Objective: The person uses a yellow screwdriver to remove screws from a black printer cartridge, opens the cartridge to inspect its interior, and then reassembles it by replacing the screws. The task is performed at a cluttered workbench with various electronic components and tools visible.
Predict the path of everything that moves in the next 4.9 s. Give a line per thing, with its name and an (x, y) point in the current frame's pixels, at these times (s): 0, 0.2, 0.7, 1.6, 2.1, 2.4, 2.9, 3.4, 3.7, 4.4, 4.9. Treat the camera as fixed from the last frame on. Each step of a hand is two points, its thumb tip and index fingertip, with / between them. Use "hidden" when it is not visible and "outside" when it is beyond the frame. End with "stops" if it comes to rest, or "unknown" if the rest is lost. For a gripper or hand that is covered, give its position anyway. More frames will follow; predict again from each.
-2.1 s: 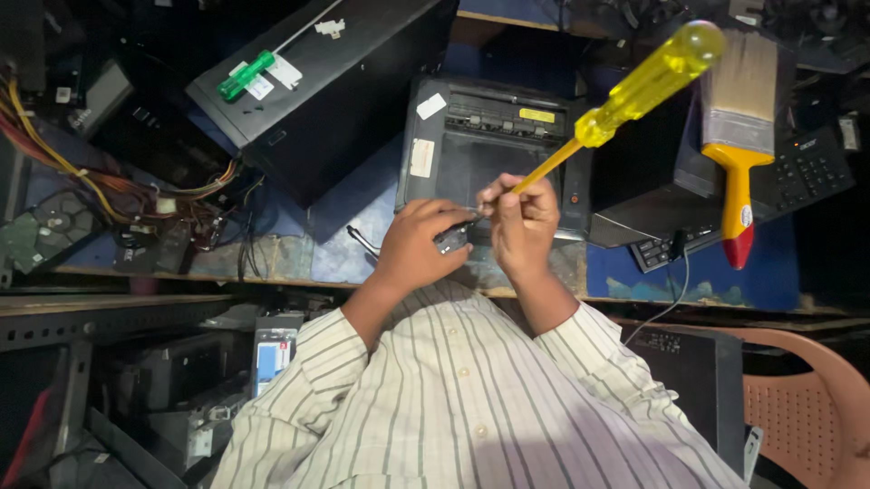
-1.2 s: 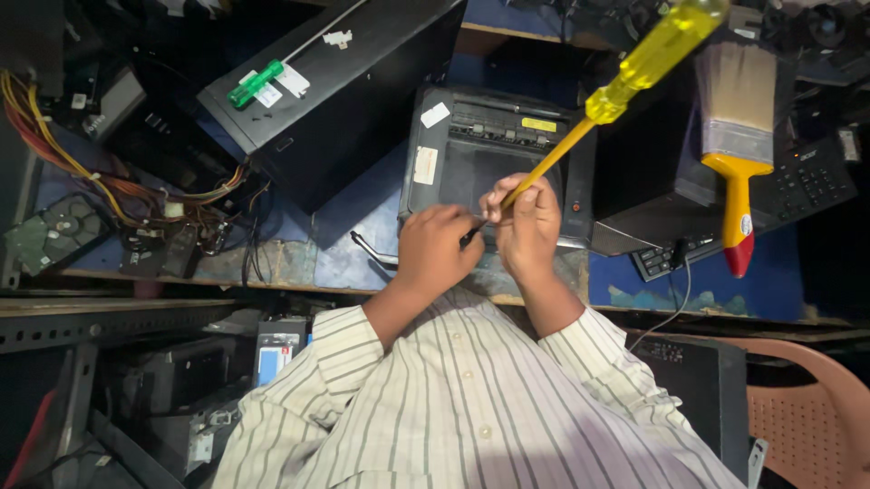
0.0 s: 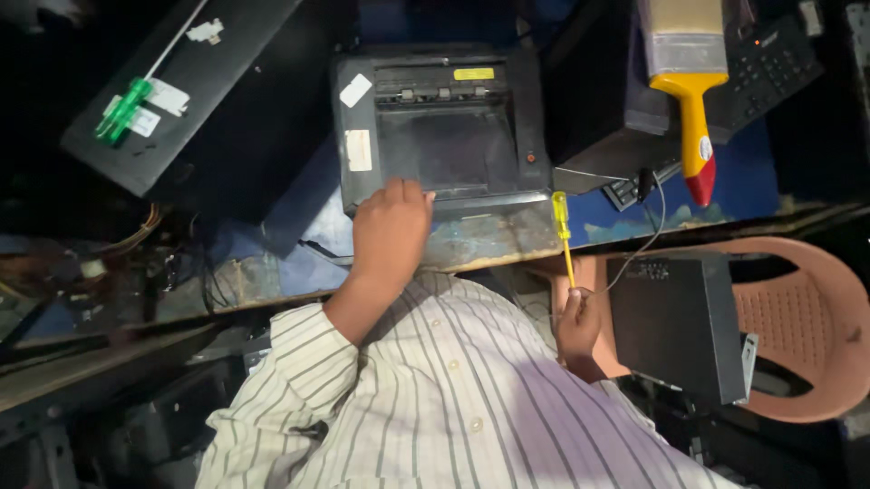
yellow screwdriver: (567, 250) (562, 253) (570, 223) (607, 231) stops
black toner cartridge: (387, 238) (386, 234) (393, 236) (393, 236) (405, 237) (418, 245) (403, 278) (406, 257) (417, 252) (485, 234) (491, 221)
left hand: (432, 201)/(414, 201) (434, 201)/(415, 199) (341, 200)/(341, 203) (193, 64)/(187, 55) (384, 237)/(376, 225) (391, 263)/(380, 246) (385, 294)/(401, 264) (451, 280)/(419, 259) (462, 283)/(420, 251) (509, 286)/(471, 250) (519, 291)/(462, 249)
right hand: (574, 279)/(570, 279) (577, 283)/(579, 283) (595, 225)/(593, 218) (524, 228)/(532, 215) (401, 275)/(406, 197) (415, 269)/(415, 208) (456, 311)/(451, 256) (468, 287)/(427, 213) (480, 280)/(440, 209) (492, 281)/(478, 229) (492, 277)/(484, 215)

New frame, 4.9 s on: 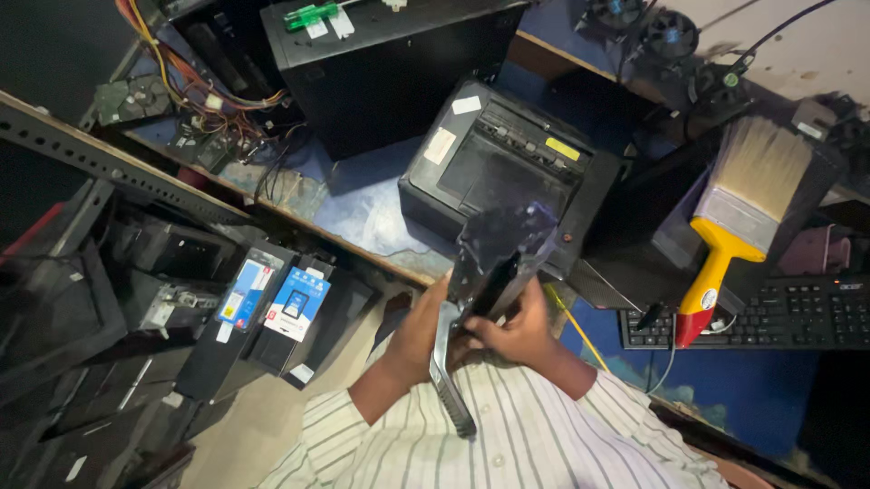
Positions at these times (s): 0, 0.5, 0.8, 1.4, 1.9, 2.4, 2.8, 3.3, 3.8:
black toner cartridge: (496, 266) (518, 281) (529, 297) (517, 334) (514, 352) (508, 340) (503, 336) (493, 318) (457, 245)
left hand: (482, 341)/(458, 272) (452, 340)/(456, 263) (501, 349)/(507, 248) (476, 356)/(514, 269) (490, 362)/(520, 290) (484, 378)/(521, 345) (487, 373)/(514, 351) (470, 356)/(497, 328) (424, 258)/(448, 195)
right hand: (470, 320)/(496, 267) (483, 320)/(504, 269) (485, 337)/(506, 277) (495, 319)/(498, 288) (502, 322)/(519, 287) (514, 310)/(523, 282) (507, 303)/(518, 283) (501, 285)/(513, 267) (441, 275)/(471, 217)

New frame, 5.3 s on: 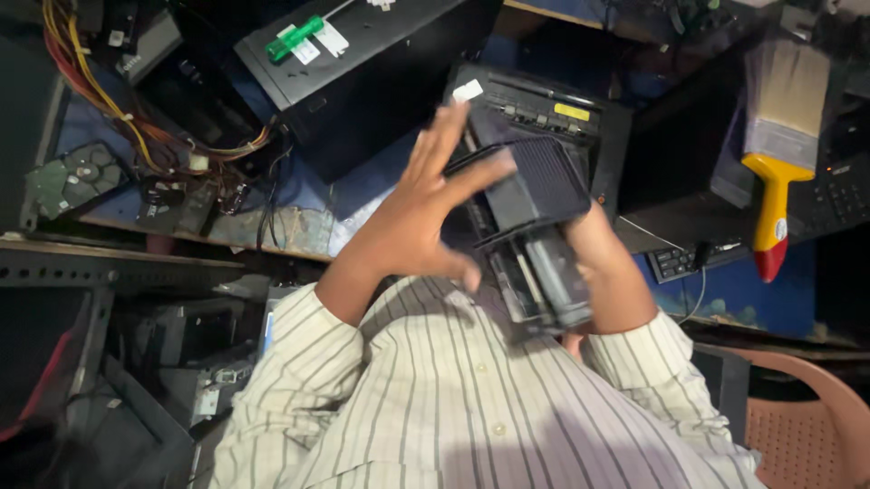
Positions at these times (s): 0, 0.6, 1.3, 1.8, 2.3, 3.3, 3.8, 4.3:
black toner cartridge: (525, 231) (537, 147) (539, 255) (517, 278) (520, 291) (490, 321) (507, 335) (512, 323)
left hand: (488, 272)/(494, 154) (521, 233)/(482, 140) (529, 316)/(469, 165) (535, 333)/(512, 215) (528, 343)/(536, 220) (520, 422)/(474, 258) (535, 398)/(502, 279) (556, 373)/(498, 261)
right hand: (553, 177)/(520, 180) (542, 206)/(566, 152) (509, 288)/(515, 216) (510, 337)/(500, 246) (519, 334)/(509, 241) (496, 338)/(500, 267) (483, 331)/(494, 272) (488, 313)/(500, 266)

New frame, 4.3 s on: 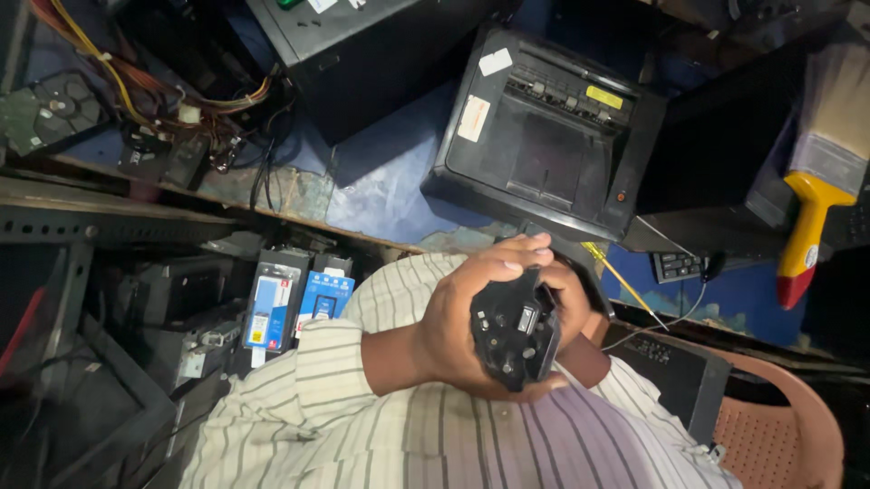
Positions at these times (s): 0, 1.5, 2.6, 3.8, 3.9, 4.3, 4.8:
black toner cartridge: (517, 325) (509, 303) (470, 250) (455, 232) (453, 224) (446, 226) (446, 227)
left hand: (558, 383)/(516, 267) (556, 340)/(514, 252) (341, 196)/(393, 156) (344, 261)/(319, 155) (345, 248)/(322, 157) (357, 251)/(325, 171) (373, 261)/(318, 162)
right hand: (491, 306)/(508, 259) (487, 306)/(518, 254) (501, 322)/(610, 230) (576, 301)/(595, 202) (576, 286)/(589, 200) (575, 258)/(569, 204) (585, 256)/(567, 202)

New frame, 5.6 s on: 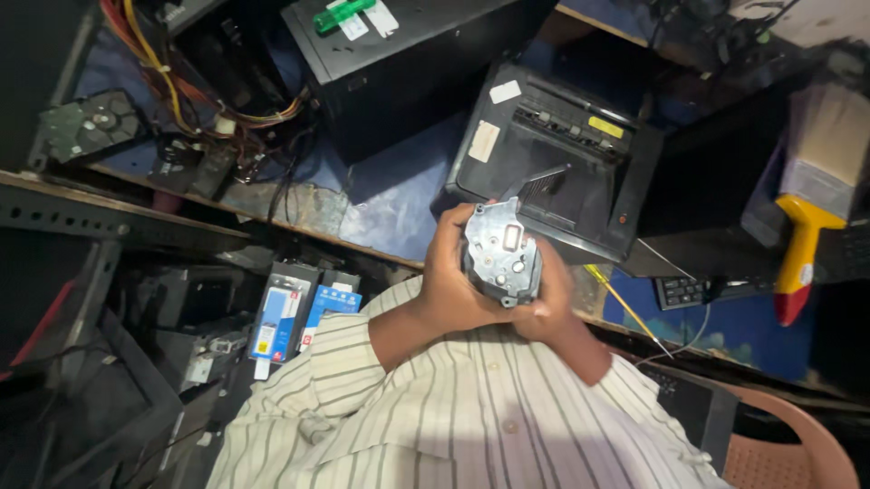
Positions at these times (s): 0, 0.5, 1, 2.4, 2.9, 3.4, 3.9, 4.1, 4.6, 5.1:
yellow screwdriver: (623, 304) (623, 304) (623, 304) (623, 303) (631, 292) (613, 303) (627, 269) (667, 270) (717, 288) (762, 267)
black toner cartridge: (500, 254) (517, 258) (498, 281) (440, 225) (451, 208) (465, 211) stops
left hand: (537, 315)/(486, 207) (539, 318)/(499, 213) (535, 331)/(495, 233) (471, 241)/(405, 200) (483, 225)/(411, 180) (420, 211)/(373, 178) (361, 82)/(364, 68) (399, 43)/(406, 21) (425, 38)/(419, 32) (448, 245)/(455, 238)
right hand: (502, 284)/(515, 236) (500, 283)/(516, 247) (485, 301)/(498, 250) (587, 309)/(611, 285) (592, 280)/(602, 258) (601, 301)/(598, 291) (606, 287)/(598, 278) (651, 279)/(634, 270) (689, 315)/(665, 304) (840, 304)/(752, 315)

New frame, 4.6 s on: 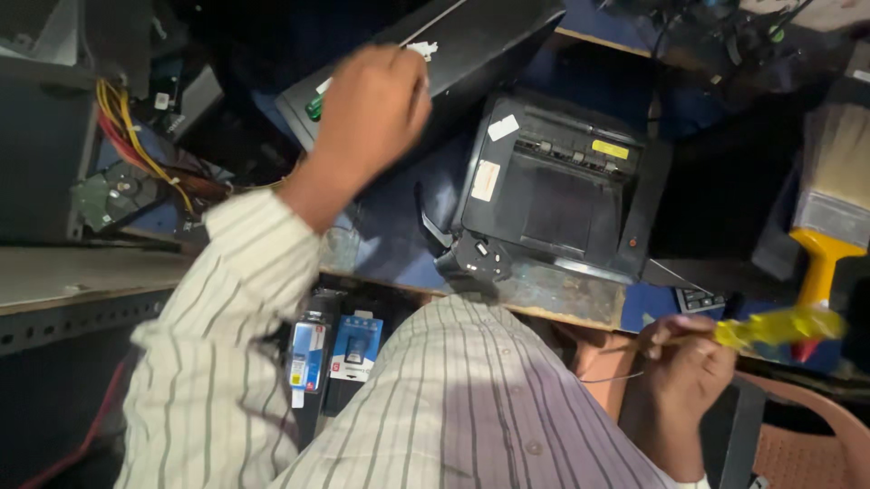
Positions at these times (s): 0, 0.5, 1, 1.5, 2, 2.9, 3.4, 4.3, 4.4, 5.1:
yellow screwdriver: (727, 333) (760, 328) (746, 307) (751, 315) (725, 312) (693, 314) (741, 290) (737, 285) (737, 282) (738, 270)
small black screw: hidden (469, 283) (506, 271) (513, 273) (495, 262) (481, 240) hidden hidden hidden hidden
left hand: (419, 85)/(413, 79) (459, 280)/(466, 271) (495, 276)/(501, 265) (501, 279)/(505, 266) (487, 267)/(492, 254) (490, 249)/(492, 238) (539, 268)/(550, 262) (557, 273)/(563, 264) stops
right hand: (704, 342)/(681, 327) (858, 344)/(768, 347) (843, 319)/(773, 333) (845, 330)/(773, 341) (812, 313)/(732, 339) (824, 331)/(841, 292) outside outside outside outside

